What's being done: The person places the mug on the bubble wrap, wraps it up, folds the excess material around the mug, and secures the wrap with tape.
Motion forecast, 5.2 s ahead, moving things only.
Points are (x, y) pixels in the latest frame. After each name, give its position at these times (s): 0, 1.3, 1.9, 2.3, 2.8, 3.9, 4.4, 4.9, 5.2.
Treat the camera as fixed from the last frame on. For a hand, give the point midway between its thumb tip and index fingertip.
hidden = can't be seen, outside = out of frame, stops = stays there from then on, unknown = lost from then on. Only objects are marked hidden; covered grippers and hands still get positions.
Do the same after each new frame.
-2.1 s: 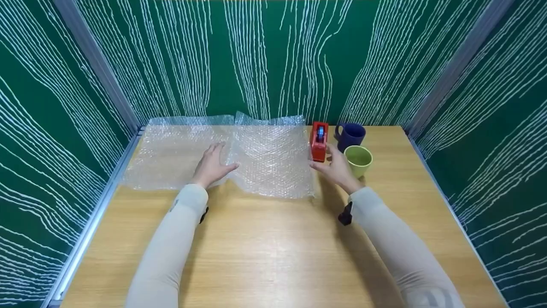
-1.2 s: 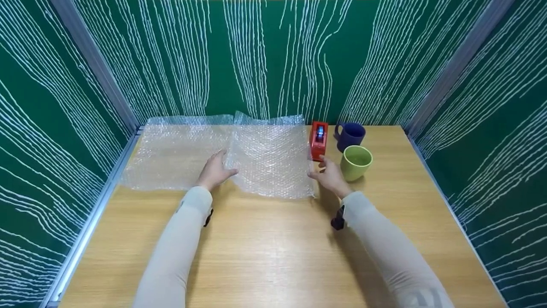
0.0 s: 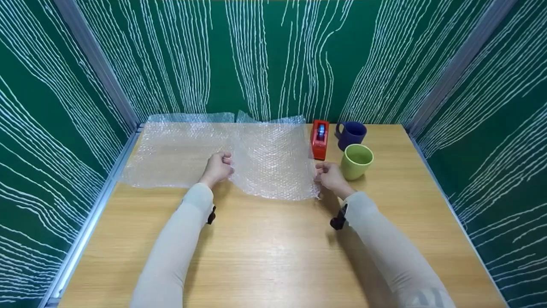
clear bubble wrap sheet: (272, 158) (276, 171) (274, 175) (274, 175) (276, 182) (281, 202) stops
left hand: (242, 161) (245, 179) (244, 175) (241, 163) (244, 171) (250, 193) (270, 198) (268, 212) (265, 217)
right hand: (327, 172) (328, 180) (328, 176) (327, 174) (328, 183) (336, 194) (318, 199) (320, 212) (321, 215)

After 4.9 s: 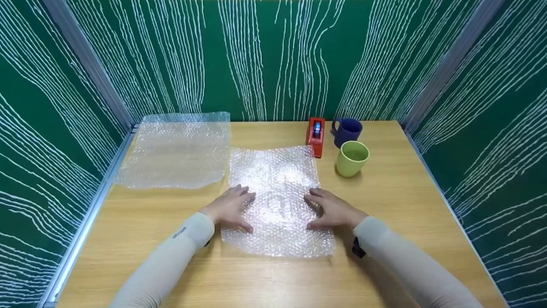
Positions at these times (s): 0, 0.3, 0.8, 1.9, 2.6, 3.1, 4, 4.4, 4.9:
right hand: (317, 209) (318, 212) (319, 205) (334, 164) (353, 147) (365, 143) (366, 147) stops

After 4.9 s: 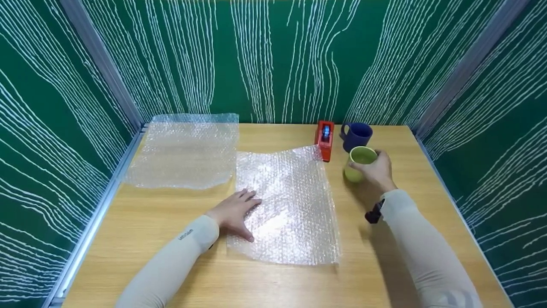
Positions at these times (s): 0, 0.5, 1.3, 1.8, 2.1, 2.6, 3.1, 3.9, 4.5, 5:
light green mug: (360, 163) (355, 161) (337, 156) (321, 159) (311, 164) (299, 173) (290, 182) (284, 188) stops
right hand: (373, 154) (368, 153) (350, 150) (333, 154) (321, 159) (310, 169) (301, 178) (294, 185) stops

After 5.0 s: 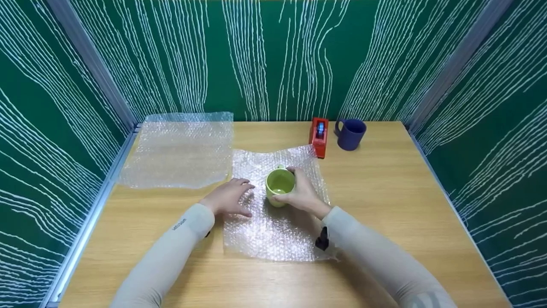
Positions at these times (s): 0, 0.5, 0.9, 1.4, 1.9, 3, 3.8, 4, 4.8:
left hand: (264, 199) (261, 175) (257, 163) (252, 154) (249, 152) (256, 153) (267, 156) (271, 159) (283, 174)

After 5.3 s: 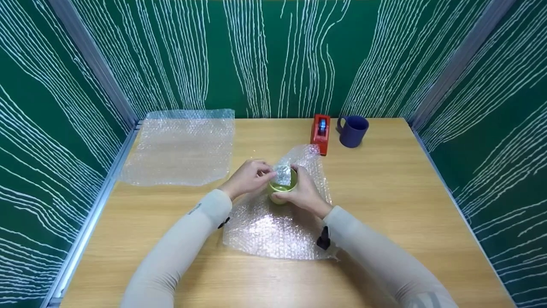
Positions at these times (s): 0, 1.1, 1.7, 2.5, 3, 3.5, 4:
right hand: (294, 178) (291, 179) (294, 178) (323, 189) (339, 198) (341, 217) (333, 219)

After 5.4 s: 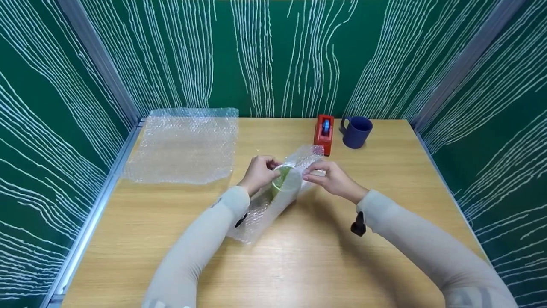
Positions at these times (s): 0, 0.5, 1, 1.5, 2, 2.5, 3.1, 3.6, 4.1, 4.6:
right hand: (314, 175) (306, 172) (306, 173) (302, 172) (295, 189) (296, 193) (297, 195) (312, 175) (332, 175) (326, 186)

